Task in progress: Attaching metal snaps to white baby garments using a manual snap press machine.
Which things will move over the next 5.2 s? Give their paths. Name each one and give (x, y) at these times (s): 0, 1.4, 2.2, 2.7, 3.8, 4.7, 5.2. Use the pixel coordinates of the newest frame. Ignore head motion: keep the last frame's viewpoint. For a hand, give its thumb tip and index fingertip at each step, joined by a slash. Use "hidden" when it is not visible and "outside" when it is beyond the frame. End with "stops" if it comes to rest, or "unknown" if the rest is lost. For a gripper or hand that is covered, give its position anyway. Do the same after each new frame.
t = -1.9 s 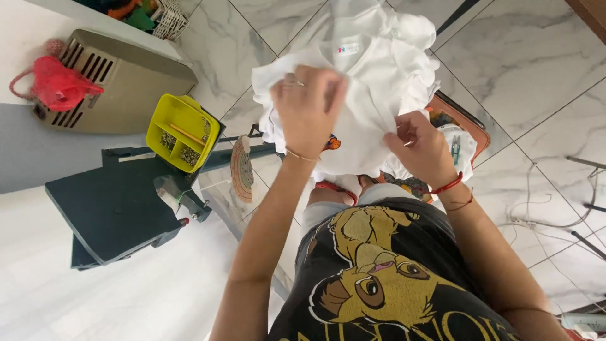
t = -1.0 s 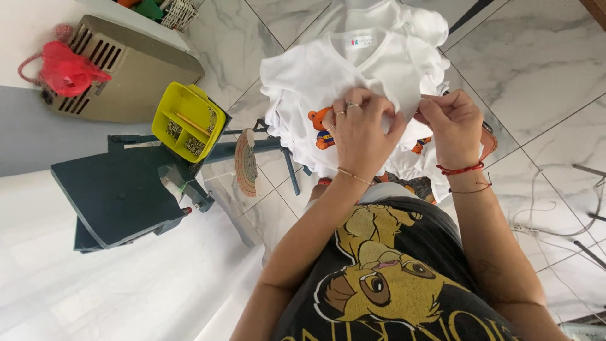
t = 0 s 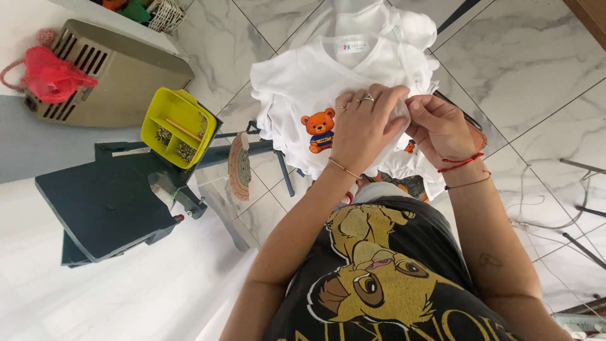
white baby shirt with teddy bear print: (336, 95) (340, 97) (287, 131) (263, 225) (238, 193) (236, 200) (275, 91)
left hand: (403, 114)/(405, 87) (416, 126)/(385, 112) (255, 205)/(252, 200) (205, 238)/(208, 234) (194, 215)/(202, 213) (187, 233)/(191, 226) (111, 278)/(74, 288)
right hand: (413, 103)/(409, 103) (409, 109)/(414, 101) (285, 192)/(297, 189) (210, 225)/(217, 225) (167, 212)/(178, 208) (205, 225)/(204, 214) (289, 110)/(260, 111)

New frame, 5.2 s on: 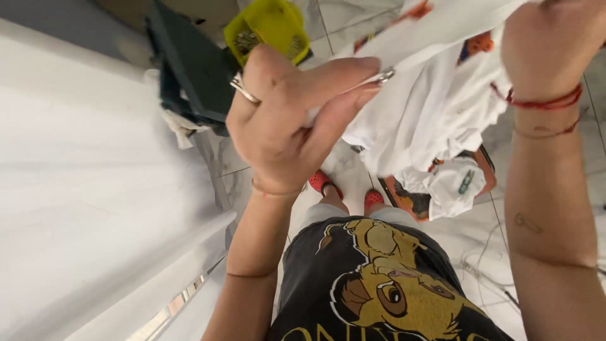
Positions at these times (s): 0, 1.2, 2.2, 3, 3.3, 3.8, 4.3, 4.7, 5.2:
white baby shirt with teddy bear print: (431, 33) (442, 44) stops
white baby pants: hidden hidden (432, 202) (251, 180) (230, 171) (248, 172) (260, 148) (247, 153) (238, 159)
left hand: (371, 85)/(361, 68) (403, 167)/(390, 168) (390, 201)/(388, 192) (213, 212)/(206, 218) (208, 208)/(192, 225) (211, 197)/(195, 208) (254, 173)/(249, 170) (254, 174)/(246, 168) (251, 178)/(246, 171)
right hand: (463, 47)/(437, 36) (451, 217)/(448, 213) (453, 223)/(454, 209) (296, 185)/(295, 176) (267, 158)/(277, 151) (312, 154)/(313, 133) (265, 127)/(273, 125) (264, 169)/(270, 149) (255, 168)/(245, 169)

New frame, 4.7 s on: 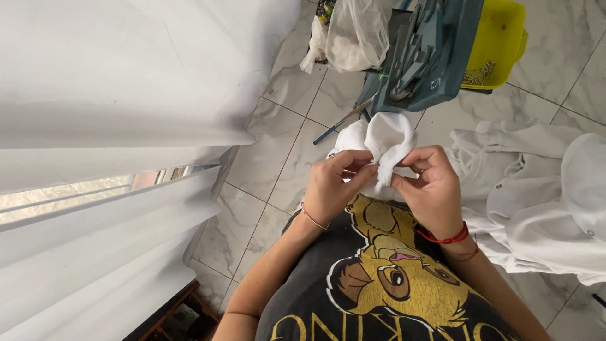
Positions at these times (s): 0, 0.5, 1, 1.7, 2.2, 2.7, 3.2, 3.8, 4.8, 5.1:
white baby pants: (386, 147) (381, 148) (387, 146) (378, 165) (390, 168) (389, 169) (391, 163) (409, 146) (383, 151) (379, 156)
left hand: (376, 169)/(371, 156) (374, 173)/(374, 163) (382, 174)/(375, 165) (370, 183)/(377, 175) (366, 180)/(370, 172) (363, 185)/(366, 176) (407, 174)/(407, 158) (431, 146)/(428, 143) (387, 147)/(387, 142) (382, 152)/(382, 147)
right hand: (390, 174)/(410, 163) (388, 169)/(384, 166) (422, 145)/(420, 149) (396, 176)/(395, 165) (455, 171)/(430, 160) (441, 153)/(455, 150) (415, 162)/(417, 157) (439, 147)/(452, 131) (466, 6)/(452, 17) (399, 89)/(394, 82)

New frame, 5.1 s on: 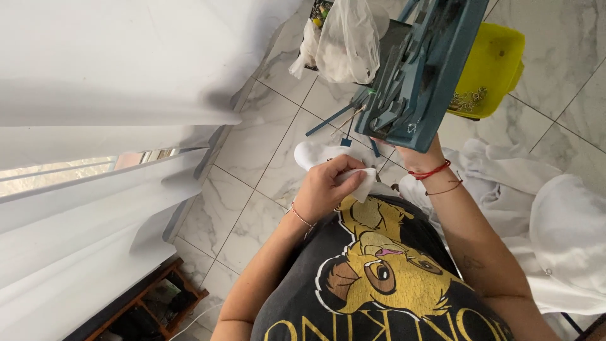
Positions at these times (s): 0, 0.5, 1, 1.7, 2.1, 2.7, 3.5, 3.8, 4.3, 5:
white baby pants: (358, 180) (362, 181) (357, 176) (349, 181) (344, 181) (348, 181) (344, 188) (353, 193) (359, 173) (366, 147)
left hand: (361, 176)/(362, 170) (367, 179)/(368, 173) (362, 174)/(361, 172) (352, 176)/(354, 171) (347, 178)/(348, 174) (346, 172)/(347, 168) (352, 187)/(341, 172) (358, 190)/(345, 181) (364, 167)/(365, 165) (364, 133)/(363, 130)
right hand: (388, 110)/(383, 102) (381, 137)/(374, 124) (471, 84)/(468, 88) (406, 101)/(410, 108) (378, 115)/(381, 115) (361, 161)/(352, 155) (358, 175)/(358, 164) (357, 182)/(353, 176) (371, 168)/(370, 162) (388, 137)/(387, 128)

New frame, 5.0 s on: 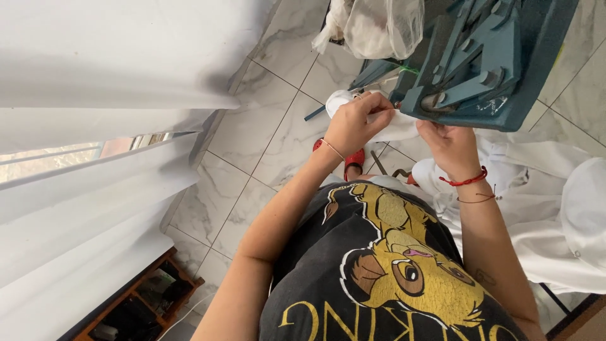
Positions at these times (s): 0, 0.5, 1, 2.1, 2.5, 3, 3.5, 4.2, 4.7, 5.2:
white baby pants: (393, 129) (394, 133) (395, 127) (391, 128) (393, 125) (409, 156) (385, 127) (391, 135) (383, 132) (383, 135)
left hand: (392, 114)/(390, 110) (395, 113)/(390, 108) (395, 107)/(386, 104) (387, 107)/(382, 105) (395, 126)/(393, 119) (412, 143)/(408, 136) (404, 156)/(402, 153) (401, 150)/(398, 146) (395, 146)/(394, 151) (393, 147)/(393, 156)
right hand: (418, 117)/(417, 108) (421, 121)/(419, 110) (416, 106)/(414, 103) (418, 107)/(420, 103) (414, 129)/(420, 129) (454, 93)/(456, 93) outside/(491, 0) (423, 111)/(430, 137) (492, 68)/(493, 71) (498, 62)/(498, 65)

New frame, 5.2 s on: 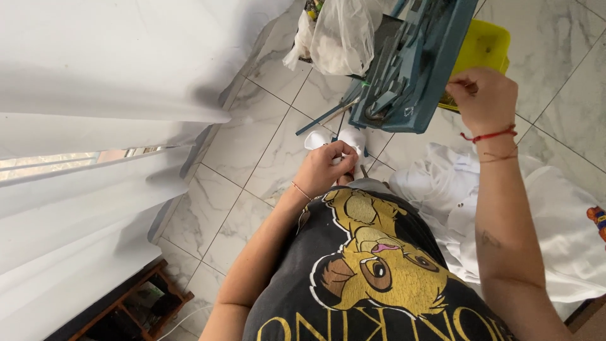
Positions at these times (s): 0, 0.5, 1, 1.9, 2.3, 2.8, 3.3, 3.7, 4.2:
white baby pants: (343, 146) (334, 140) (335, 139) (348, 131) (309, 117) (345, 128) (337, 161) (342, 157) (325, 153)
left hand: (352, 158)/(353, 166) (349, 156)/(351, 156) (356, 151)/(358, 151) (357, 120)/(355, 120) (356, 121)/(357, 121) (355, 125)/(356, 123) (350, 152)/(349, 157) (331, 148)/(335, 153) (312, 141)/(320, 143)
right hand: (450, 82)/(451, 85) (378, 110)/(384, 121) (368, 139)/(356, 140) (362, 108)/(369, 114) (356, 113)/(362, 114) (368, 119)/(375, 113) (444, 85)/(453, 86) (436, 76)/(437, 75) (428, 77)/(424, 76)

